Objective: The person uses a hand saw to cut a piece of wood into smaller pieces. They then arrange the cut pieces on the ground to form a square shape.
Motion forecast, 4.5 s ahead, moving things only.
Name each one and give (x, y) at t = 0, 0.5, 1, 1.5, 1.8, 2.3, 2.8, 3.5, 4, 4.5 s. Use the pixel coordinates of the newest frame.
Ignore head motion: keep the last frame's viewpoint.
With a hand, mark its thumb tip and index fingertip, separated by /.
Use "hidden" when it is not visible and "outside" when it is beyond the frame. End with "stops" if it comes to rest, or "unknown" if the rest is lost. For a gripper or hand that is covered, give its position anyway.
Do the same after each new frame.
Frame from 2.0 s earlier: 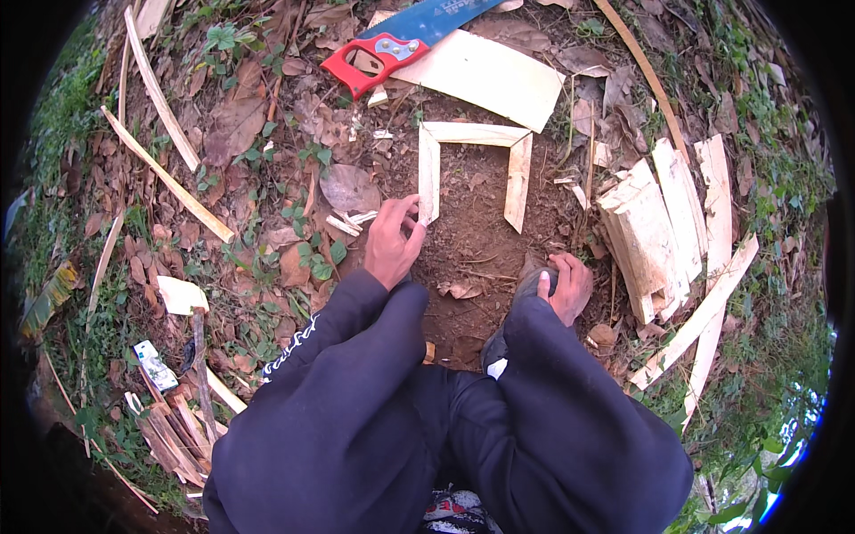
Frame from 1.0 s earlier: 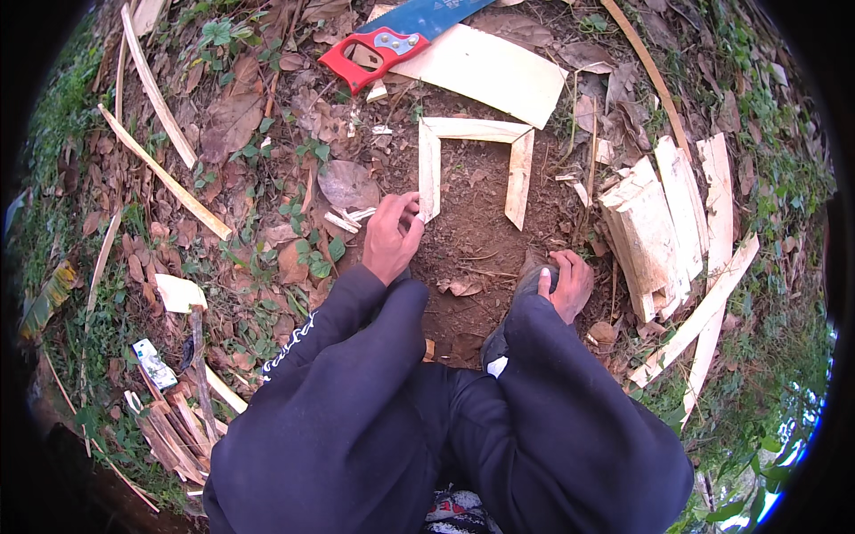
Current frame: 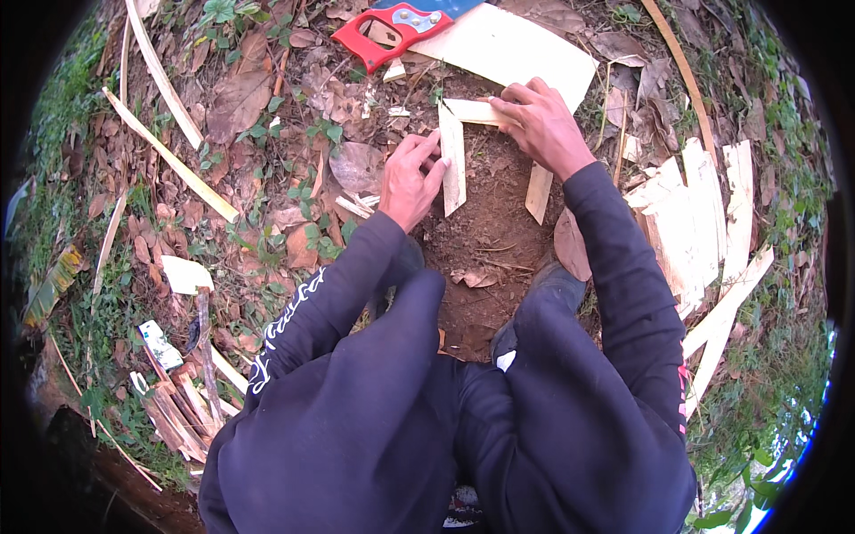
left hand: (444, 162)/(439, 132) (443, 155)/(438, 128) (448, 123)/(438, 109) (455, 107)/(436, 108) stops
right hand: (507, 123)/(494, 100) (506, 124)/(494, 100) (505, 123)/(493, 98) (507, 122)/(498, 98) (586, 153)/(586, 136) (551, 148)/(560, 123) (553, 128)/(562, 115) (552, 119)/(562, 122) (534, 136)/(559, 118) (537, 133)/(561, 117)

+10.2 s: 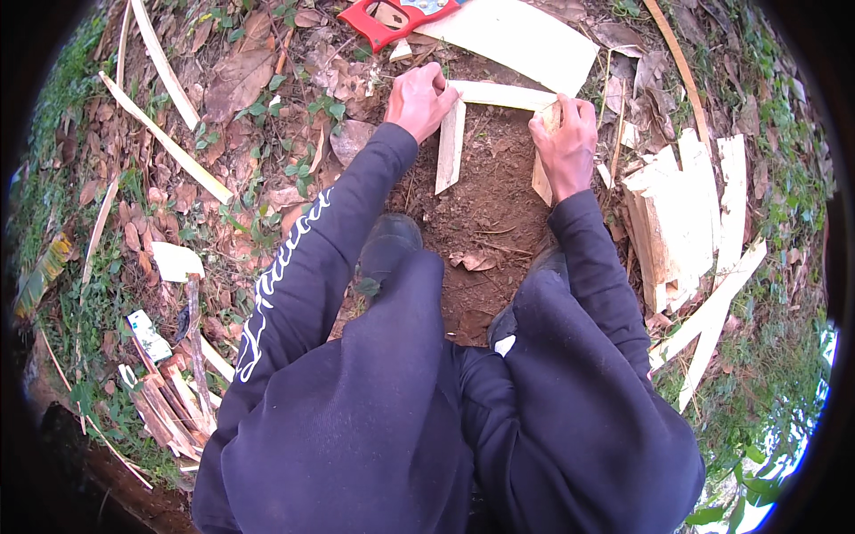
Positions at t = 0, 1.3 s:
left hand: (453, 88)/(434, 89) (402, 237)/(389, 240)
right hand: (541, 118)/(562, 96) (547, 264)/(558, 302)

